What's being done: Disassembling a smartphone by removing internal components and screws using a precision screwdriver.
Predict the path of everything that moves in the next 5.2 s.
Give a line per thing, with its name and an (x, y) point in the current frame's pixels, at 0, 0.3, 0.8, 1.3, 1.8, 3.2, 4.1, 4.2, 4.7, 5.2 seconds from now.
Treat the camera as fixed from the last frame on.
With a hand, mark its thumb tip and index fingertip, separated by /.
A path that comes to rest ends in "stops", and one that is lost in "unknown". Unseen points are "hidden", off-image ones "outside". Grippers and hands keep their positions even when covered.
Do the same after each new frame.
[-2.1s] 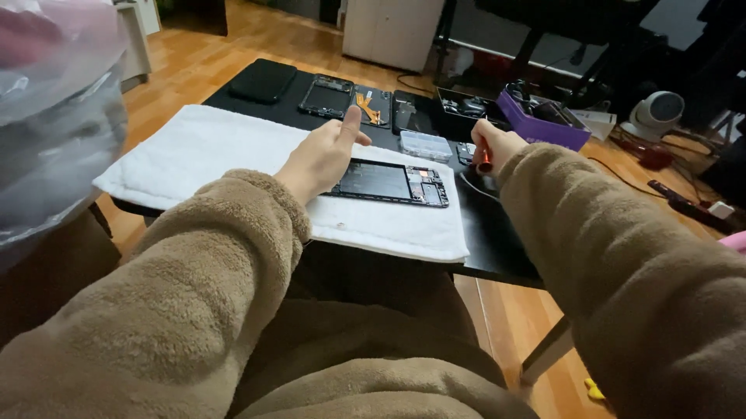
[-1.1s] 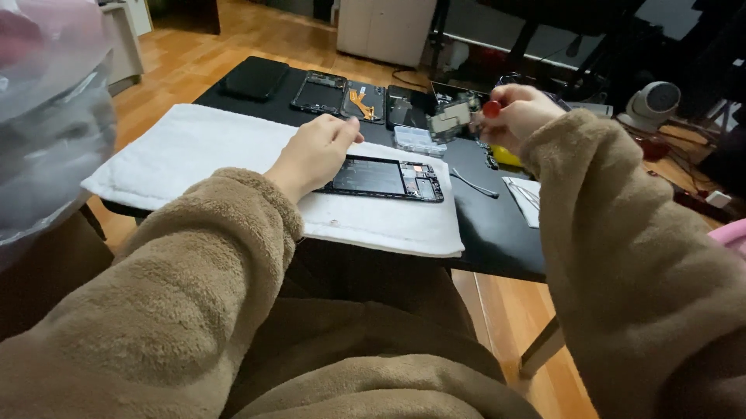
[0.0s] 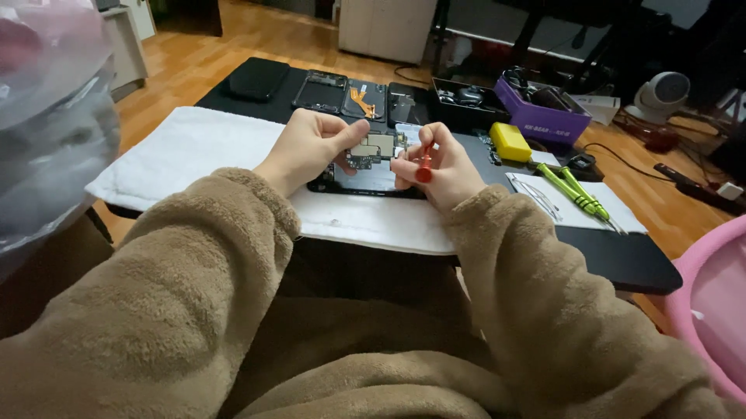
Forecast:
red precision screwdriver: (425, 166) (440, 162) (448, 156) (443, 163) (438, 160) (526, 178) (502, 195) stops
phone motherboard with metal shields: (375, 148) (387, 139) (385, 139) (382, 143) (377, 145) (373, 166) stops
tiny dark phone component: hidden hidden hidden hidden hidden hidden hidden hidden (498, 165) (482, 147)
left hand: (368, 123)/(365, 147) (377, 127)/(373, 136) (374, 133)/(373, 138) (375, 147)/(373, 137) (372, 150)/(372, 142) (368, 161)/(370, 147) (368, 158)/(371, 147) (367, 159)/(370, 146) (368, 159)/(371, 145) (372, 165)/(372, 145)
right hand: (393, 169)/(419, 142) (403, 156)/(430, 139) (408, 146)/(434, 135) (405, 153)/(430, 137) (408, 153)/(435, 138) (503, 170)/(500, 158) (506, 164)/(495, 147) (499, 163)/(493, 147) (497, 177)/(499, 162) (482, 161)/(482, 145)

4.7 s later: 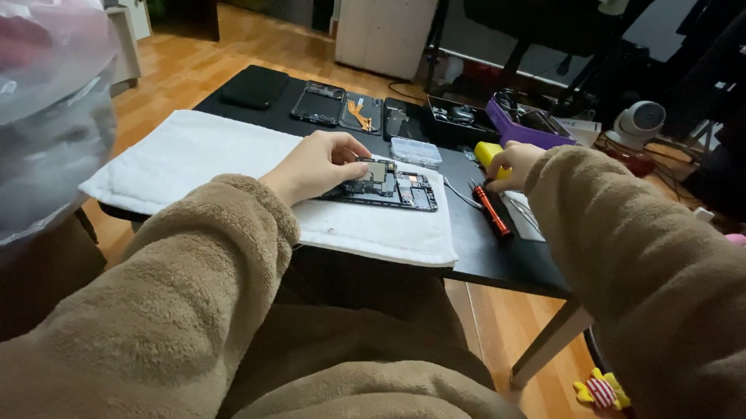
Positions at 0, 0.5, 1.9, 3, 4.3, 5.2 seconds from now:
phone motherboard with metal shields: (372, 176) (372, 176) (359, 160) (374, 130) (369, 165) (366, 167)
tiny dark phone component: (488, 182) (475, 163) (398, 161) hidden hidden hidden
left hand: (367, 170)/(370, 156) (371, 176)/(371, 157) (361, 158)/(365, 139) (360, 140)/(357, 146) (371, 150)/(373, 152) (366, 152)/(371, 156)
right hand: (488, 193)/(490, 179) (475, 177)/(476, 161) (407, 173)/(405, 155) (393, 143)/(394, 133) (391, 159)/(388, 157) (387, 168)/(385, 160)

